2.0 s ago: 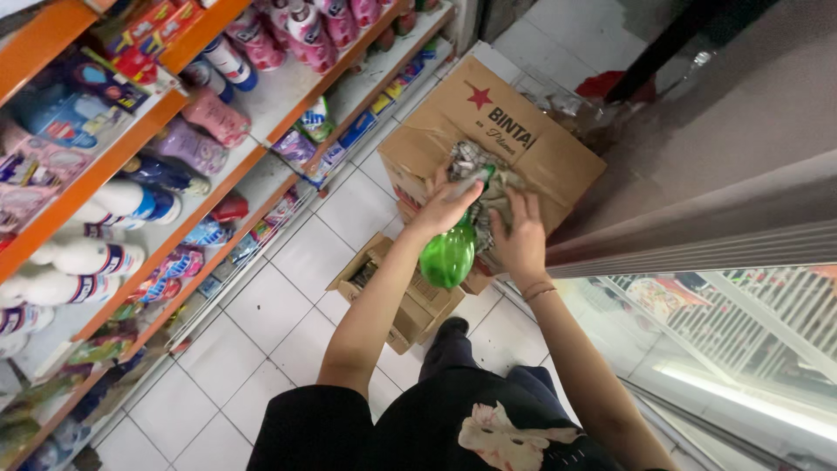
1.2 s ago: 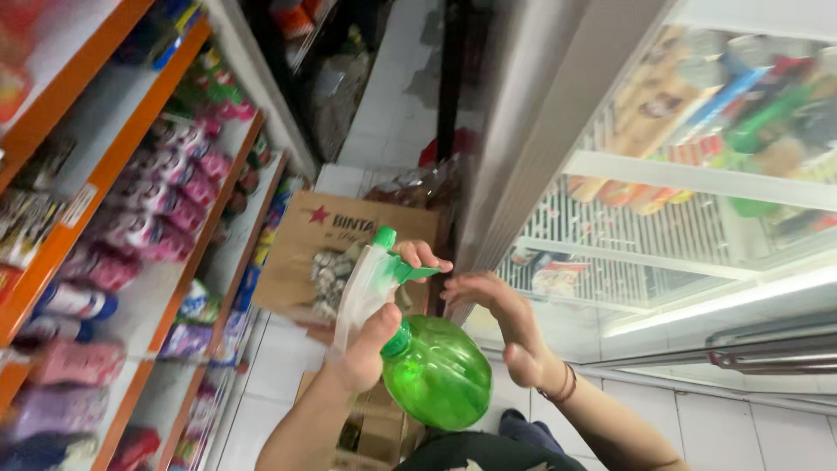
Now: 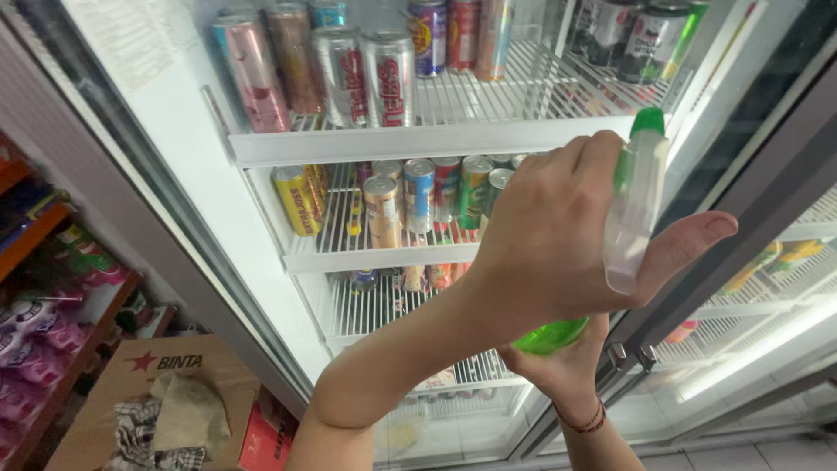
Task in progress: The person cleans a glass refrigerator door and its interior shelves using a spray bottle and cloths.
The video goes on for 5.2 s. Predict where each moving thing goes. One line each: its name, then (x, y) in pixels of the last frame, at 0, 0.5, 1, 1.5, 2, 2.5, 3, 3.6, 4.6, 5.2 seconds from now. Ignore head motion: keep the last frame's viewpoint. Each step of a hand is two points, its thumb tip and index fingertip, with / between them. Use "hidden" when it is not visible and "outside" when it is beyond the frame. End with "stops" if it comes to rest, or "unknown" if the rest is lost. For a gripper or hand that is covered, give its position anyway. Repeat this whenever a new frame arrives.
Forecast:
green spray bottle: (569, 307) (524, 358) (491, 410) (482, 445) (334, 447) (239, 399) (239, 380) (215, 370) (207, 377) (207, 377)
beige cloth: (191, 412) (191, 412) (191, 412) (191, 412) (191, 412) (232, 379) (201, 389) (219, 430) (298, 407) (370, 407)
black and white checkered cloth: (139, 438) (139, 438) (139, 438) (139, 438) (139, 438) (187, 385) (217, 426) (176, 409) stops
left hand: (726, 250)/(623, 191) (585, 338)/(535, 292) (526, 397)/(498, 365) (516, 430)/(492, 405) (360, 449)/(334, 424) (241, 391)/(215, 388) (181, 413)/(190, 390) (189, 454)/(213, 421) (273, 447)/(291, 422) (346, 400)/(344, 382)
right hand: (500, 343)/(552, 274) (491, 415)/(502, 352) (481, 465)/(487, 411) outside/(486, 442) outside/(364, 438) (274, 430)/(299, 373) (276, 404)/(305, 359) (254, 395)/(283, 335) (349, 369)/(347, 356) (412, 405)/(400, 404)

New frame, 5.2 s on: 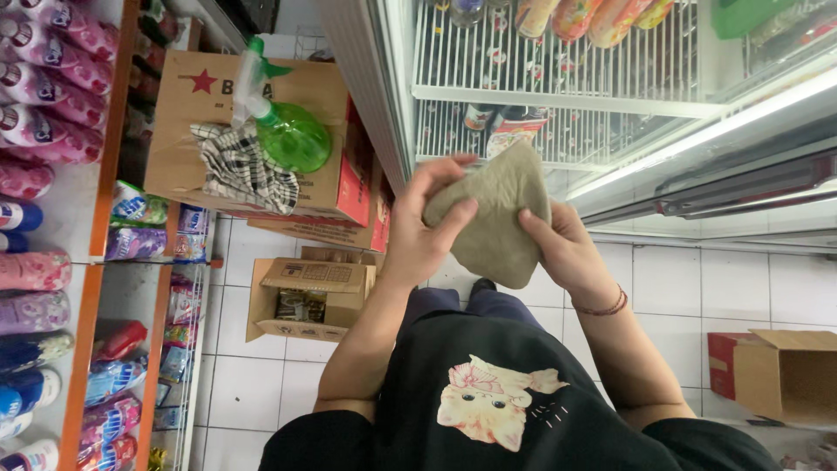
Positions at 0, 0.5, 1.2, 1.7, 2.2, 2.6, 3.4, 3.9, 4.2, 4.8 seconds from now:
beige cloth: (497, 216) (535, 151) hidden hidden hidden hidden hidden hidden hidden hidden
left hand: (466, 202)/(456, 176) (516, 160)/(509, 104) unknown
right hand: (524, 212)/(502, 206) (700, 207)/(637, 175) unknown

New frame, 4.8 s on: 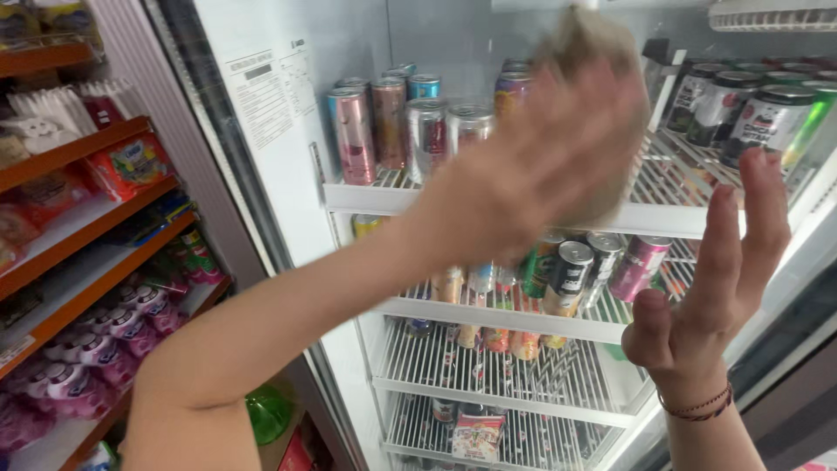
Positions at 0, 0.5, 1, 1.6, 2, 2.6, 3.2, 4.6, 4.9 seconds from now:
beige cloth: (591, 111) (426, 99) (311, 117) (311, 188) (370, 205) (472, 251) (559, 287) (785, 402) (634, 454)
left hand: (546, 177)/(613, 139) (398, 157)/(430, 98) (288, 172)/(316, 143) (313, 258)/(323, 218) (363, 259)/(377, 237) (449, 288)/(473, 272) (565, 323)/(592, 305) (748, 440)/(796, 430) (611, 456)/(651, 458)
right hand: (657, 284)/(727, 183) (506, 263)/(554, 174) (434, 280)/(472, 202) (404, 310)/(441, 251) (447, 365)/(493, 317) (558, 422)/(596, 378) outside/(685, 443) outside outside

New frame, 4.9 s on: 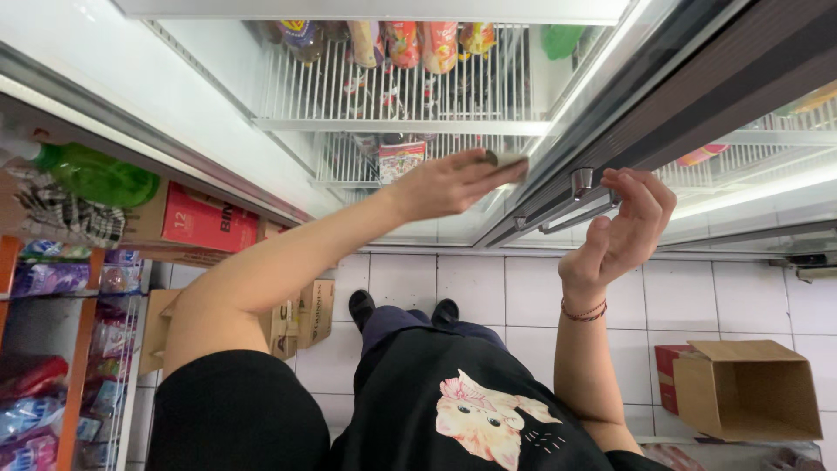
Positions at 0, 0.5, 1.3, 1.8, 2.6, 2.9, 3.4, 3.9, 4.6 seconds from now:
beige cloth: (504, 164) (415, 188) (288, 184) (215, 152) (192, 189) (226, 212) (252, 221) (295, 189) (417, 165)
left hand: (481, 170)/(518, 165) (413, 190)/(444, 178) (318, 187)/(292, 169) (247, 154)/(212, 137) (225, 192)/(194, 171) (256, 217)/(228, 196) (279, 217)/(272, 214) (315, 190)/(323, 194) (401, 170)/(415, 173)
right hand: (604, 214)/(620, 178) (503, 202)/(510, 171) (359, 202)/(358, 179) (297, 208)/(300, 184) (262, 221)/(259, 200) (314, 234)/(309, 214) (374, 243)/(373, 230) (403, 252)/(406, 241) (441, 248)/(446, 235)

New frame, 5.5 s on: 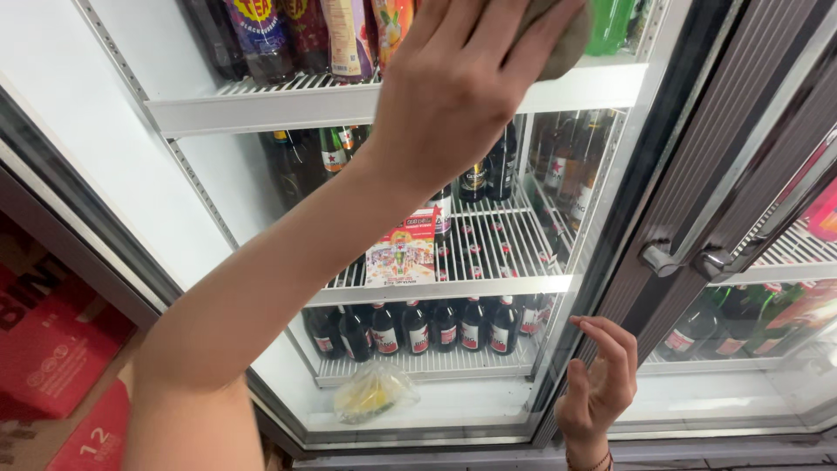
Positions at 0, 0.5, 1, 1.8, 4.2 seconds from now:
beige cloth: (549, 33) (601, 141) (538, 344) (418, 370) (223, 397)
left hand: (515, 76)/(568, 27) (593, 176)/(627, 156) (531, 353)/(563, 337) (407, 380)/(427, 370) (240, 411)/(207, 401)
right hand: (577, 352)/(583, 324) (590, 360)/(593, 332) (602, 393)/(605, 365) (503, 448)/(502, 424) outside

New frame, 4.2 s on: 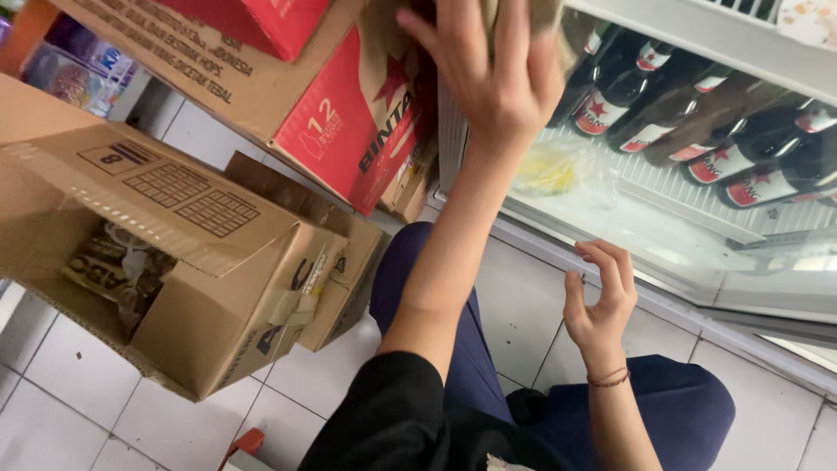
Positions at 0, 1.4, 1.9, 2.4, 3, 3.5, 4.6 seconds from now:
beige cloth: (523, 26) (567, 192) (617, 258) outside outside outside (836, 266)
left hand: (529, 69)/(501, 17) (568, 205)/(598, 200) (618, 262)/(661, 270) outside outside outside (797, 293)/outside
right hand: (573, 269)/(580, 248) (603, 300)/(611, 281) (699, 337)/(713, 321) (722, 368)/(741, 353) (747, 395)/(771, 384) (737, 403)/(752, 390) (705, 391)/(717, 377)

